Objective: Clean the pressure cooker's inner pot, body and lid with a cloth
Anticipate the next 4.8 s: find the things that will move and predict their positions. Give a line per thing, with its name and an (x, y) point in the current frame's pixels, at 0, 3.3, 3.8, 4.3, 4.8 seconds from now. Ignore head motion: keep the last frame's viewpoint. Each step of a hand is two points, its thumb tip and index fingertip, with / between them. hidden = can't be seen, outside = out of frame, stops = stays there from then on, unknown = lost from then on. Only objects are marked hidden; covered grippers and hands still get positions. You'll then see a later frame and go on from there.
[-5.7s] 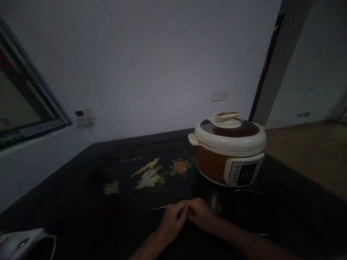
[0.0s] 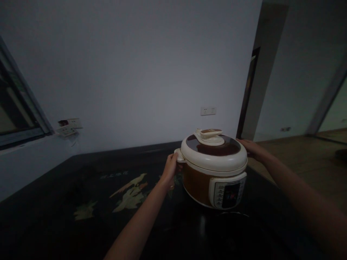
brown and cream pressure cooker: (213, 169) (214, 170) (212, 170) (185, 163) (157, 173)
left hand: (178, 152)/(180, 156) (182, 152)/(183, 155) (179, 151)/(180, 155) (147, 146)/(146, 154) (116, 162)/(112, 169)

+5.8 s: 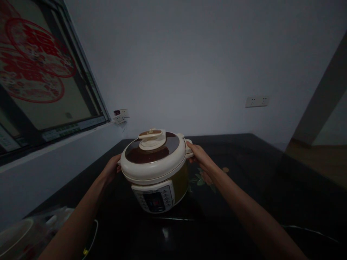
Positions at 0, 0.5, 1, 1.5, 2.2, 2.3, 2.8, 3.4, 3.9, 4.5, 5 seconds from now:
black cloth with white edge: (310, 244) (310, 244) (310, 244) (310, 244) outside outside outside outside outside (157, 258) outside
right hand: (186, 142)/(185, 152) (186, 143)/(184, 153) (186, 144)/(184, 154) (207, 157)/(199, 161) (342, 254)/(330, 239) (339, 252)/(330, 238) (311, 248)/(303, 244) outside/(193, 231) outside outside outside

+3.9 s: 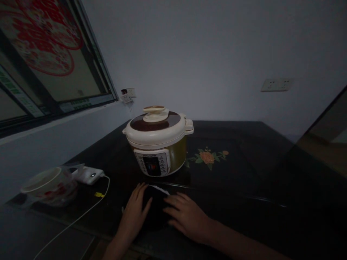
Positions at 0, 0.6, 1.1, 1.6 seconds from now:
black cloth with white edge: (153, 208) (153, 204) (154, 207) (139, 203)
left hand: (148, 196)/(148, 185) (149, 196)/(147, 182) (150, 195)/(148, 181) (172, 195)/(177, 191)
right hand: (170, 222)/(164, 209) (168, 235)/(158, 210) (167, 223)/(159, 208) (192, 194)/(185, 195)

